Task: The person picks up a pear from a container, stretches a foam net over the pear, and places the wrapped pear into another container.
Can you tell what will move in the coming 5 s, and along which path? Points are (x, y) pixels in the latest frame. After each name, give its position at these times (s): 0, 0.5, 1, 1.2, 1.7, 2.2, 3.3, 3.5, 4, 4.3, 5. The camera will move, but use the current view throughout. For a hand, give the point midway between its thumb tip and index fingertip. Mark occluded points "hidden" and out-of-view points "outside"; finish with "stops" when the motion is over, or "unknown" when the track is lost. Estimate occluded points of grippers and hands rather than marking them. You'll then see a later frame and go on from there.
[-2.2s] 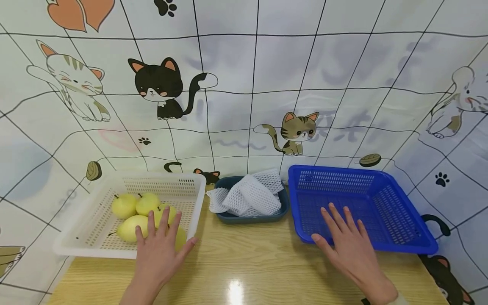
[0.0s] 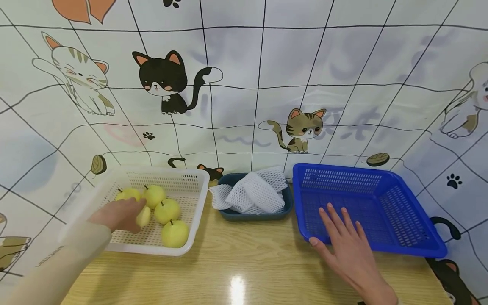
yellow pear: (136, 215) (146, 191) (199, 196) (220, 208) (248, 232) (255, 246) (257, 252) (256, 254) stops
left hand: (143, 216) (153, 196) (208, 196) (227, 204) (251, 223) (258, 233) (247, 243) (242, 236) (238, 232) stops
right hand: (319, 224) (316, 224) (315, 225) (313, 226) (298, 236) (270, 252) (259, 253) (257, 253) (254, 254) (267, 249) (266, 182)

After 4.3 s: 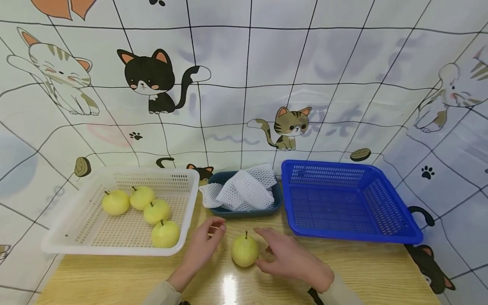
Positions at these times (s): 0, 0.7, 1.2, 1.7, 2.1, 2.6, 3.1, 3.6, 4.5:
white foam net: (252, 190) (252, 190) (250, 188) (251, 186) (255, 187) (257, 195) (257, 198) (249, 223) (241, 245)
left hand: (228, 224) (230, 226) (229, 226) (229, 222) (228, 218) (229, 212) (239, 210) (237, 211) (246, 213)
right hand: (258, 244) (256, 179) (255, 190) (258, 185) (263, 188) (264, 191) (265, 197) (277, 210) (253, 217)

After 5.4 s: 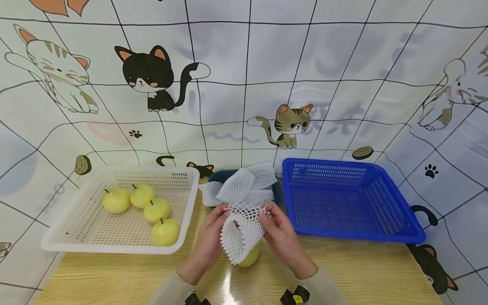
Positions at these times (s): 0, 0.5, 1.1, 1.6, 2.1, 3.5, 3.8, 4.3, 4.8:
white foam net: (242, 232) (246, 229) (246, 244) (246, 245) stops
left hand: (236, 212) (236, 219) (237, 231) (235, 234) (234, 237) (234, 247) (233, 244) (234, 245) (233, 248)
right hand: (262, 216) (263, 219) (260, 230) (258, 231) (259, 235) (262, 241) stops

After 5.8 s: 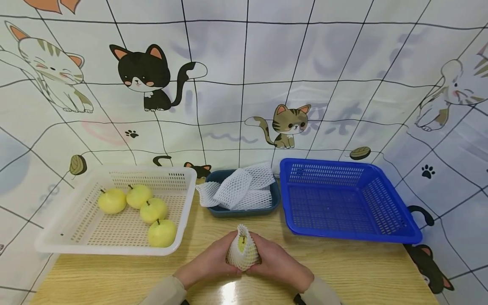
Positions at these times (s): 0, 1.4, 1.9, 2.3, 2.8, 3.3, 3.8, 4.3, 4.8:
yellow pear: (242, 251) (241, 228) (243, 230) (241, 226) (253, 224) (284, 221) (318, 200) (346, 180) (356, 184)
white foam net: (242, 249) (241, 228) (243, 230) (241, 226) (253, 225) (284, 221) (318, 200) (346, 181) (356, 185)
left hand: (247, 252) (237, 223) (243, 227) (240, 227) (250, 236) (268, 237) (293, 249) stops
right hand: (247, 251) (256, 252) (263, 218) (254, 218) (254, 216) (288, 211) (324, 192) (344, 174) (359, 180)

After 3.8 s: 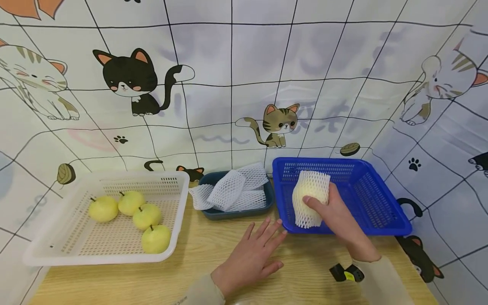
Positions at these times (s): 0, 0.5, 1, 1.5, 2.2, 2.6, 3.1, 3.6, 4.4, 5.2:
yellow pear: (310, 197) (336, 177) (346, 180) (346, 187) (351, 192) stops
white foam net: (310, 197) (336, 178) (346, 181) (345, 187) (351, 192) stops
left hand: (288, 247) (291, 244) (291, 247) (290, 248) (291, 248) (292, 247) (263, 231) (224, 219) (167, 213) (151, 219)
right hand: (316, 189) (334, 171) (350, 176) (350, 181) (348, 181) (342, 167) (325, 192) (311, 201) (291, 207) (202, 253)

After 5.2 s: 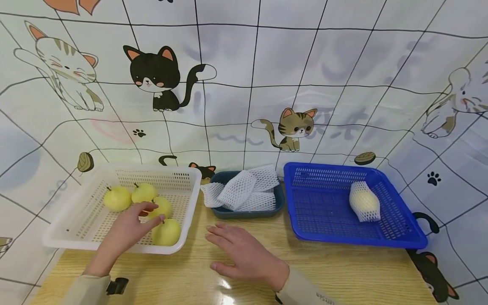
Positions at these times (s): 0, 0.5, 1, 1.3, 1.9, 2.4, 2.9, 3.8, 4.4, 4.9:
yellow pear: (158, 209) (158, 209) (158, 209) (158, 209) (161, 209) (170, 207) (168, 198) (176, 185) (217, 217) (241, 248)
left hand: (164, 213) (155, 194) (162, 203) (163, 205) (165, 213) (175, 209) (175, 198) (182, 184) (221, 217) (246, 247)
right hand: (212, 250) (184, 255) stops

